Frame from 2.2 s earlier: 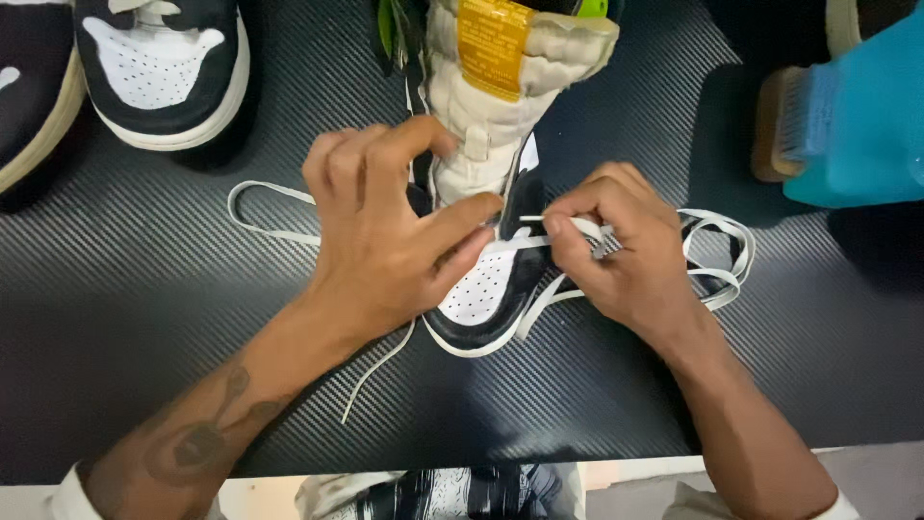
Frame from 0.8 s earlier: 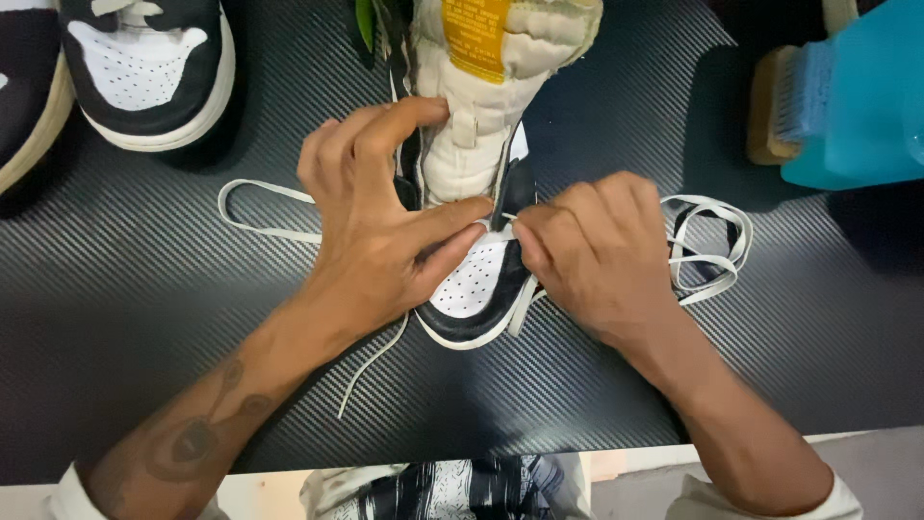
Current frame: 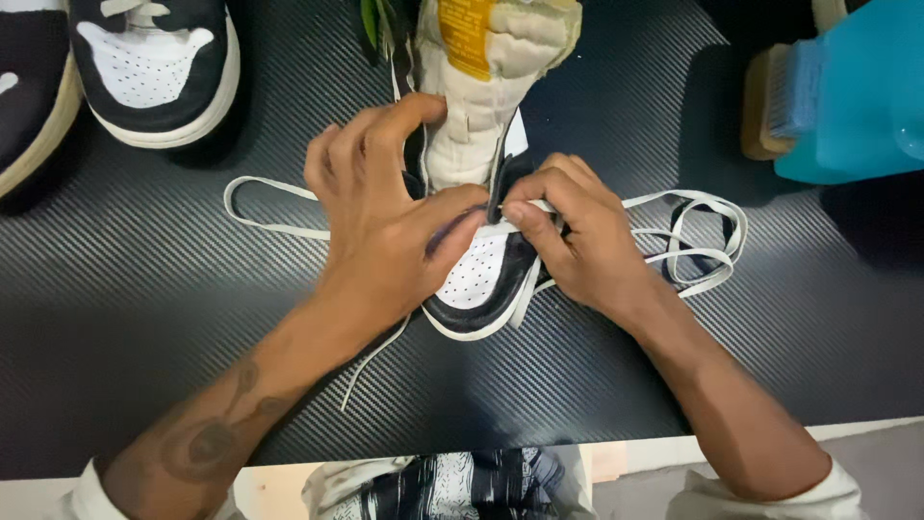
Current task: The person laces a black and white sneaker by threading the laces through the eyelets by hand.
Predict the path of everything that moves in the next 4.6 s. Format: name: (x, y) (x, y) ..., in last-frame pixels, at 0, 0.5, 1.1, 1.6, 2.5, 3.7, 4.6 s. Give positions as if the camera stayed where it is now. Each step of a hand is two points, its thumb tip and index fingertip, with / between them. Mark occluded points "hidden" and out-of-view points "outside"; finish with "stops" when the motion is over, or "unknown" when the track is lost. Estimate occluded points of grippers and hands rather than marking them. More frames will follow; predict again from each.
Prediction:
black and white sneaker with cream tongue: (472, 153) (472, 152) (468, 152) (471, 154) (472, 148) (443, 144) (450, 146)
white flat shoelace: (527, 220) (529, 211) (528, 212) (515, 225) (527, 214) (459, 231) (470, 223)
left hand: (482, 204)/(482, 205) (482, 210)/(478, 210) (476, 193)/(463, 213) (483, 200)/(473, 210) (498, 199)/(481, 214) (425, 197)/(421, 214) (434, 203)/(380, 218)
right hand: (515, 208)/(514, 211) (508, 204)/(519, 183) (513, 206)/(517, 191) (488, 236)/(487, 173) (508, 205)/(534, 148) (469, 243)/(457, 198) (469, 229)/(458, 214)

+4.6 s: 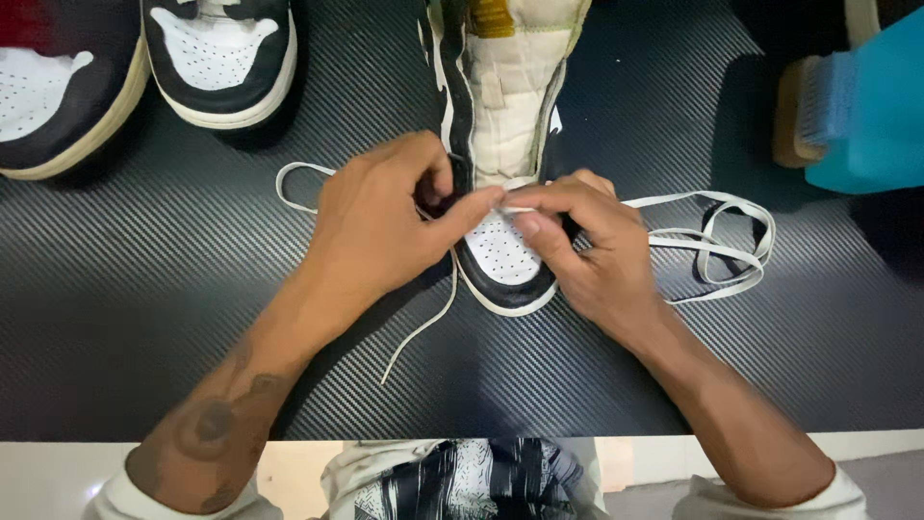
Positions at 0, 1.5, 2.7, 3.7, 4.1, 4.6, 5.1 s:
white flat shoelace: (520, 211) (476, 216) (474, 215) (477, 214) (479, 212) (481, 218) (486, 208)
left hand: (486, 190)/(433, 203) (440, 199)/(425, 213) (451, 217)/(442, 213) (445, 205)/(436, 197) (444, 207)/(439, 198) (448, 209)/(440, 197) (434, 207)/(431, 207)
right hand: (519, 217)/(508, 202) (477, 189)/(474, 198) (472, 194)/(473, 193) (478, 190)/(481, 198) (483, 192)/(485, 185) (483, 188)/(481, 190) (477, 202)/(480, 184)

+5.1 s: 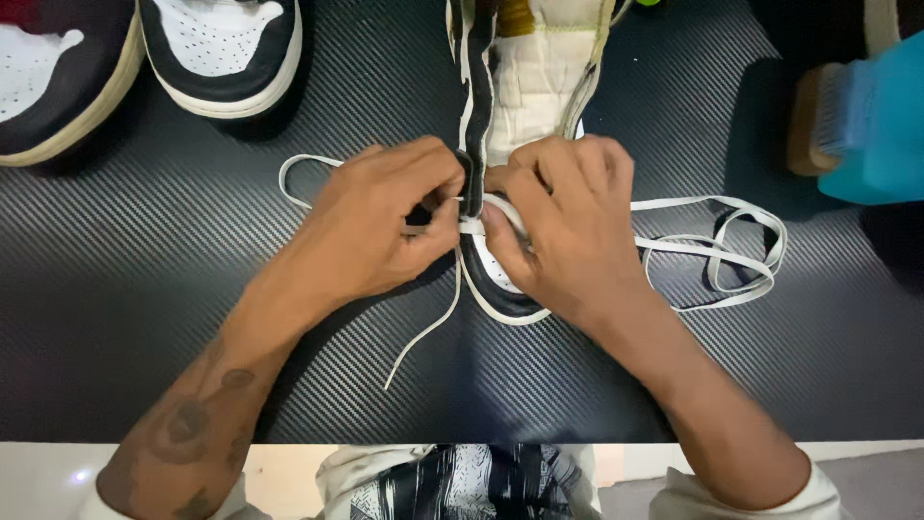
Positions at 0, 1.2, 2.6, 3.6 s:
left hand: (444, 208)/(441, 209) (436, 177)/(430, 181) (450, 199)/(459, 177) (407, 159)/(424, 187)
right hand: (489, 205)/(493, 186) (488, 210)/(492, 190) (517, 182)/(522, 170) (524, 193)/(521, 169)

